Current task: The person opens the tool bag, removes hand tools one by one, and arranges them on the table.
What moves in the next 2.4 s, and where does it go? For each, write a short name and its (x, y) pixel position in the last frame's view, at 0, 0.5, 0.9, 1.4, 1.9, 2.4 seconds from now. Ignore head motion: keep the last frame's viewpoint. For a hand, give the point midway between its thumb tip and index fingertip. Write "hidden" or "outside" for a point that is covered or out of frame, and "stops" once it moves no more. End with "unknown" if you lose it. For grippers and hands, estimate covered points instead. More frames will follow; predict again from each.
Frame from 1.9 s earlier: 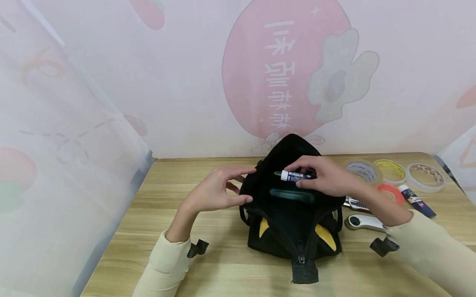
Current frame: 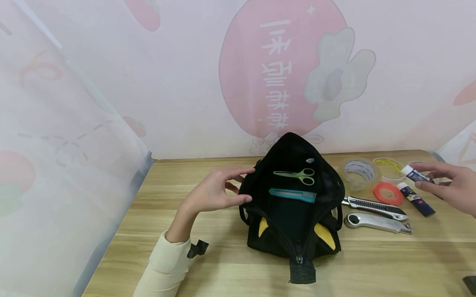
blue glue stick with white end: (419, 177) (434, 189) (430, 197) (425, 199) (429, 202) (429, 202)
right hand: (399, 173) (413, 185) (415, 189) (413, 189) (408, 177) unknown

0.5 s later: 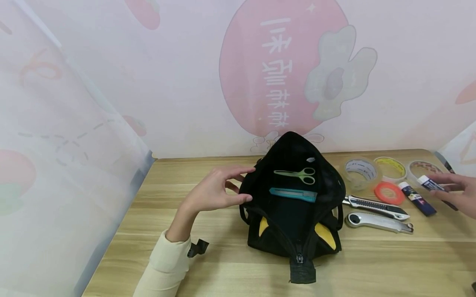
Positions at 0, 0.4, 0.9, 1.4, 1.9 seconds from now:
blue glue stick with white end: (436, 189) (432, 197) (427, 198) (430, 201) (430, 201)
right hand: (414, 185) (416, 189) (414, 189) (409, 176) unknown

